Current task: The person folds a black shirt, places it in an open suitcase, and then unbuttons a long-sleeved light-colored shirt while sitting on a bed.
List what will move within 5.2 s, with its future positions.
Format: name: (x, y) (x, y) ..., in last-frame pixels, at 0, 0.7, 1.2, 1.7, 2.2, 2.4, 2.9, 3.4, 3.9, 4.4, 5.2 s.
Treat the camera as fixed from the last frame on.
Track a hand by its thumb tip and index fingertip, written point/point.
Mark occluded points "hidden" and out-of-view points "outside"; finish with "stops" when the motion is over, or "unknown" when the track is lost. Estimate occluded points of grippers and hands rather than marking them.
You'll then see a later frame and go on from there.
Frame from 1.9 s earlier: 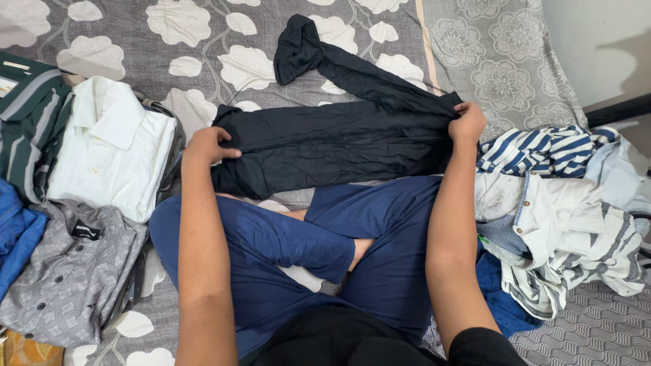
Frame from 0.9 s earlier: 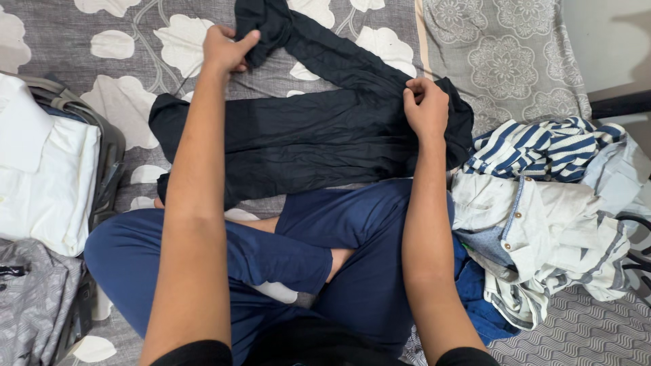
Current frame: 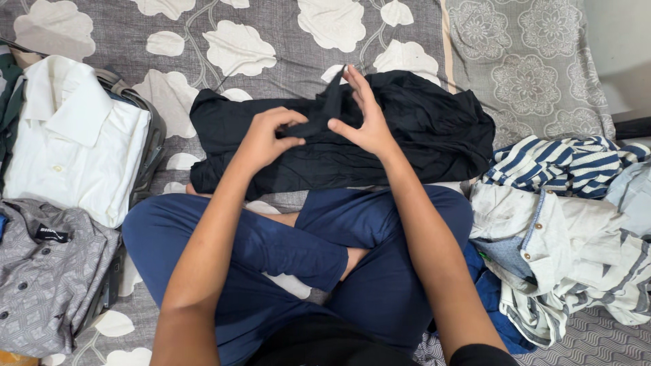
black collared shirt: (344, 140) (338, 134) (330, 132) (333, 126) (340, 128) (345, 132) (345, 136) (342, 137) (345, 141) stops
left hand: (302, 144)/(304, 122) (294, 119)/(298, 108) (286, 98)/(284, 89) (280, 94)/(300, 97) (258, 110)/(264, 95) (231, 113)/(250, 98) (243, 173)/(245, 141) (246, 137)/(229, 96) (229, 138)/(217, 106) (230, 127)/(213, 97) (230, 106)/(218, 107)
right hand: (329, 123)/(352, 66) (342, 115)/(346, 106) (328, 102)/(340, 90) (318, 129)/(300, 109) (442, 87)/(454, 69) (447, 109)/(453, 92) (452, 120)/(437, 108) (366, 104)/(371, 87) (363, 105)/(363, 100) (364, 104)/(366, 98) (370, 105)/(371, 103)

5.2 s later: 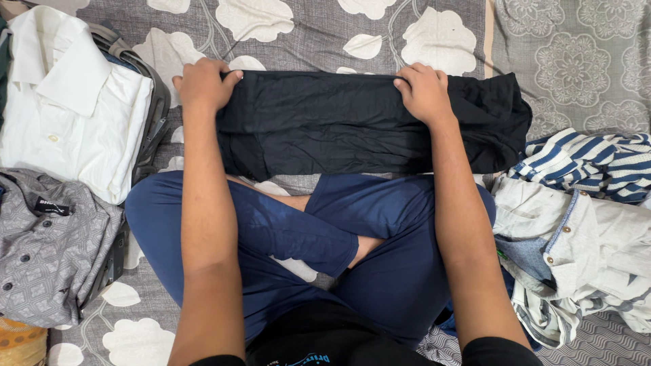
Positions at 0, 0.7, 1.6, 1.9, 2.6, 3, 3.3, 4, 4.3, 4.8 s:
black collared shirt: (366, 123) (362, 119) (354, 119) (351, 113) (376, 114) (409, 118) (411, 120) (415, 124) (398, 118) (306, 107)
left hand: (241, 75)/(227, 74) (191, 36)/(191, 47) (289, 147)/(253, 136) (267, 142)/(249, 135) (303, 154)/(294, 135) (365, 166)/(389, 148) (370, 182)/(384, 155) (349, 112)/(334, 106) (315, 97)/(300, 88) (218, 82)/(196, 66)
right hand: (397, 82)/(399, 79) (403, 76)/(407, 73) (317, 99)/(318, 83) (240, 82)/(233, 50) (312, 63)/(303, 41) (440, 93)/(435, 77) (401, 101)/(423, 88) (411, 98)/(427, 74) (426, 84)/(439, 68) (438, 79)/(442, 68)

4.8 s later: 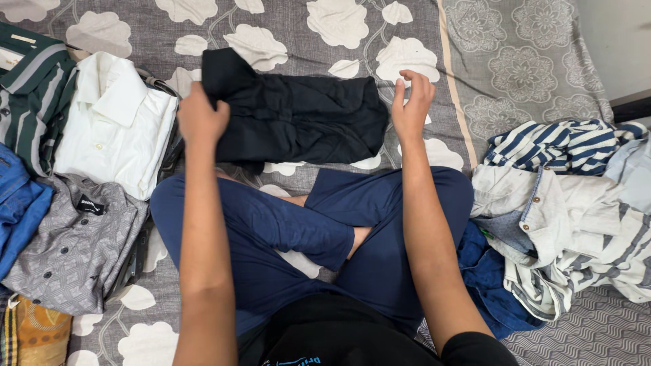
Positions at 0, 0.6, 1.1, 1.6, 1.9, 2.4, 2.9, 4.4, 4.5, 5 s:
black collared shirt: (295, 117) (332, 108) (337, 116) (336, 116) (336, 108) (336, 66) (324, 127) stops
left hand: (220, 102)/(202, 91) (375, 122)/(366, 107) (308, 123)/(287, 109) (317, 122)/(303, 114) (322, 113)/(307, 84) (328, 108)/(351, 95) (292, 122)/(276, 109) (284, 110)/(281, 111) (285, 110)/(285, 110) (280, 121)/(268, 102)
right hand: (400, 83)/(402, 74) (383, 84)/(379, 79) (363, 101)/(379, 84) (360, 105)/(373, 96) (368, 97)/(376, 99) (396, 81)/(374, 92) (365, 99)/(369, 105) (354, 119)/(362, 97) (353, 120)/(361, 98) (359, 105)/(358, 97)

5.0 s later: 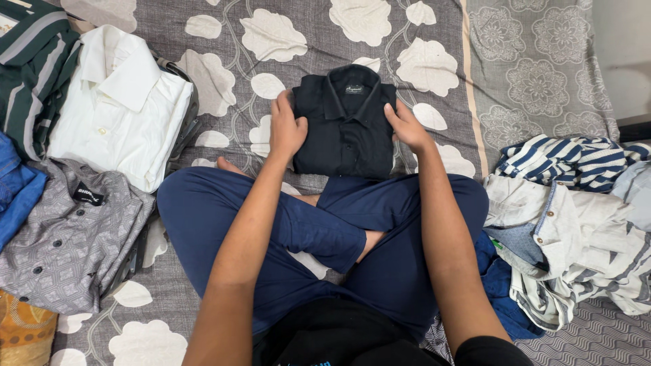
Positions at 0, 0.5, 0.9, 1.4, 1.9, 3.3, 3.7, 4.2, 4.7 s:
left hand: (299, 116)/(289, 95) (304, 87)/(302, 87) (301, 88)/(294, 88) (349, 112)/(343, 104) (345, 101)/(341, 95) (307, 84)/(303, 84) (311, 108)/(292, 109) (307, 126)/(302, 131) (320, 129)/(306, 131)
right hand: (384, 107)/(382, 98) (386, 103)/(379, 104) (384, 100)/(383, 97) (386, 97)/(405, 76) (333, 148)/(339, 141) (381, 104)/(384, 100) (378, 114)/(395, 100) (366, 143)/(385, 124) (369, 135)/(386, 127)

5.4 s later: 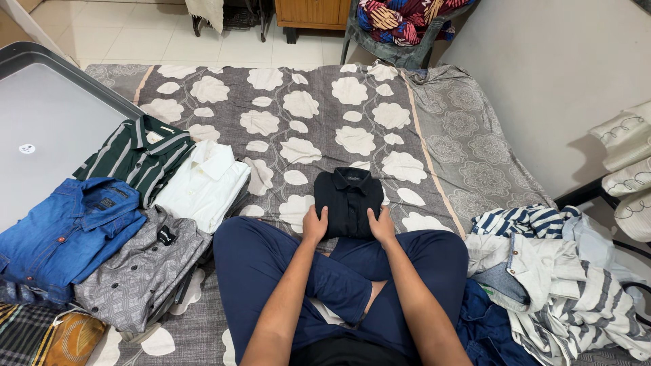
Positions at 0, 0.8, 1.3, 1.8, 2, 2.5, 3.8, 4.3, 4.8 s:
black collared shirt: (348, 204) (345, 204) (344, 205) (347, 205) (349, 202) (344, 204) (340, 199) (336, 206) (302, 240)
left hand: (325, 206)/(314, 203) (319, 201)/(313, 200) (323, 199)/(318, 208) (332, 196)/(338, 204) (335, 199)/(327, 195) (330, 204)/(315, 193) (323, 209)/(305, 191) (323, 213)/(301, 204) (266, 250)/(252, 234)
right hand: (370, 208)/(383, 204) (363, 206)/(370, 203) (364, 203)/(371, 204) (368, 200)/(366, 205) (368, 199)/(366, 201) (361, 205)/(361, 202) (361, 200)/(359, 197) (357, 205)/(355, 202) (345, 236)/(331, 233)

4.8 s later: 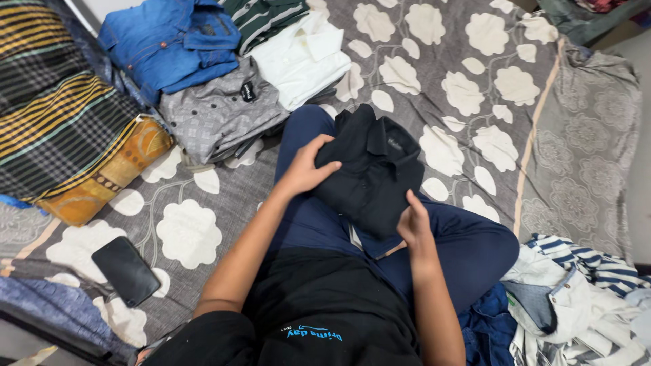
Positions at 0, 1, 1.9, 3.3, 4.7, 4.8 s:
black collared shirt: (370, 173) (223, 102) (212, 97) (224, 105) stops
left hand: (339, 163)/(333, 141) (195, 90)/(158, 52) (237, 142)/(199, 99) (210, 93)/(187, 70) (210, 110)/(199, 93) (217, 118)/(208, 105)
right hand: (409, 192)/(394, 183) (242, 128)/(238, 123) (240, 122)/(244, 118) (243, 154)/(242, 122) (268, 200)/(264, 186) (285, 212)/(282, 198)

